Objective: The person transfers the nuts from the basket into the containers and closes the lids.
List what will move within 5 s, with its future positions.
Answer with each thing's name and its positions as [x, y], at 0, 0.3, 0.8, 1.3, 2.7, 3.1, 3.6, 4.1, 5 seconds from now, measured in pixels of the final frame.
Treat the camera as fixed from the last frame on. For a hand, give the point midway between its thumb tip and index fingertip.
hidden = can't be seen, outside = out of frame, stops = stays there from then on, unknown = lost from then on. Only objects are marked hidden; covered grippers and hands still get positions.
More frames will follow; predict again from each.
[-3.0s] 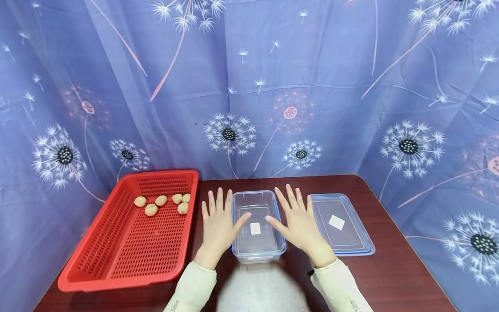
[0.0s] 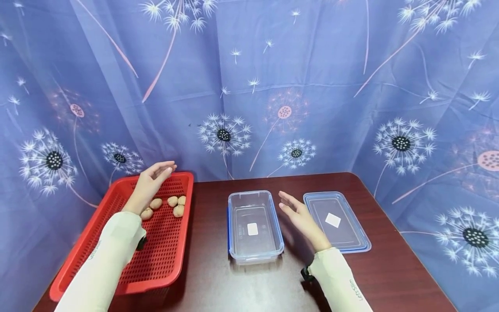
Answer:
tan walnut: [179, 211] [179, 211] [179, 211] [179, 211] [179, 210] [175, 206] [171, 196] [171, 187] [215, 156]
left hand: [175, 166] [171, 181] [172, 200] [175, 204] [181, 211] [177, 206] [171, 195] [171, 184] [215, 155]
right hand: [282, 199] [282, 202] [279, 205] [277, 209] [277, 209] unknown

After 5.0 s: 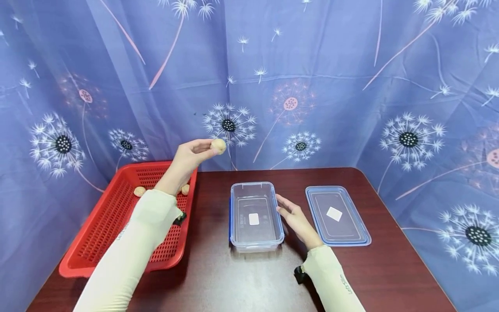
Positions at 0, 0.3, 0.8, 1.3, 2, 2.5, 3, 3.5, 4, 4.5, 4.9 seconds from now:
tan walnut: [219, 146] [240, 149] [255, 170] [256, 189] [267, 209] [267, 217] stops
left hand: [219, 145] [240, 149] [256, 170] [258, 188] [269, 209] [271, 218] [268, 215] [265, 189] [239, 154] [197, 151] [182, 171]

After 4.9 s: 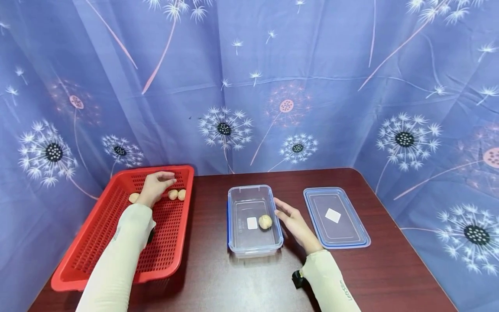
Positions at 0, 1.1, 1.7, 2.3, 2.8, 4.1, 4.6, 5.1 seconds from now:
tan walnut: [173, 194] [173, 195] [172, 190] [180, 171] [192, 164] [243, 165] [255, 186] [260, 199]
left hand: [177, 176] [174, 195] [172, 190] [182, 171] [194, 164] [245, 165] [257, 188] [262, 201]

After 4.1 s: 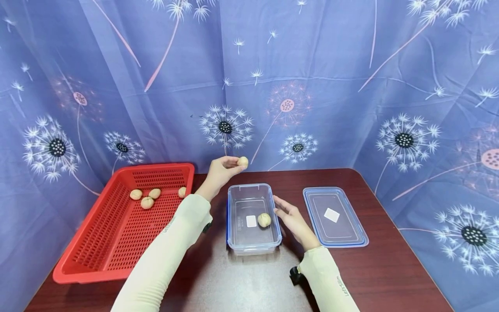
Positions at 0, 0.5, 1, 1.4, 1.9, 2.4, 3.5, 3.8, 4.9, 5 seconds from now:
tan walnut: [243, 163] [255, 185] [260, 198] [260, 204] [258, 206] [261, 203] stops
left hand: [245, 164] [257, 186] [262, 199] [262, 206] [260, 208] [259, 205] [205, 148] [184, 160] [183, 192] [183, 193]

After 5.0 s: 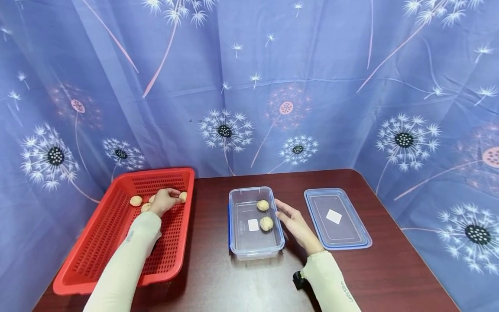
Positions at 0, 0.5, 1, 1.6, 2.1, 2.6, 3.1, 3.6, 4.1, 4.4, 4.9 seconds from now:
tan walnut: [183, 197] [184, 197] [183, 196] [179, 186] [183, 175] [196, 165] [214, 156] [241, 149] [254, 176] [257, 191] [262, 206]
left hand: [184, 198] [184, 199] [184, 198] [180, 188] [184, 175] [198, 166] [216, 157] [243, 150] [257, 178] [260, 192] [263, 209]

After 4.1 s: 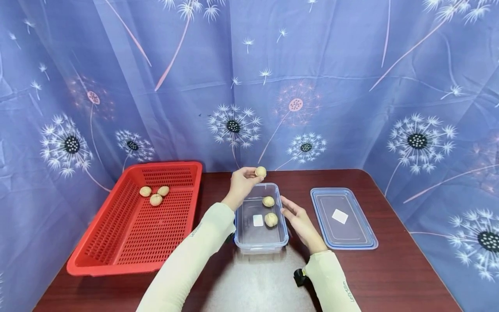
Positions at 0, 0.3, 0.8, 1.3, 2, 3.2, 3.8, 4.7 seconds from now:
tan walnut: [260, 172] [264, 188] [268, 203] [265, 209] stops
left hand: [263, 174] [266, 189] [269, 205] [267, 210] [265, 209] [221, 155] [170, 169] [154, 200]

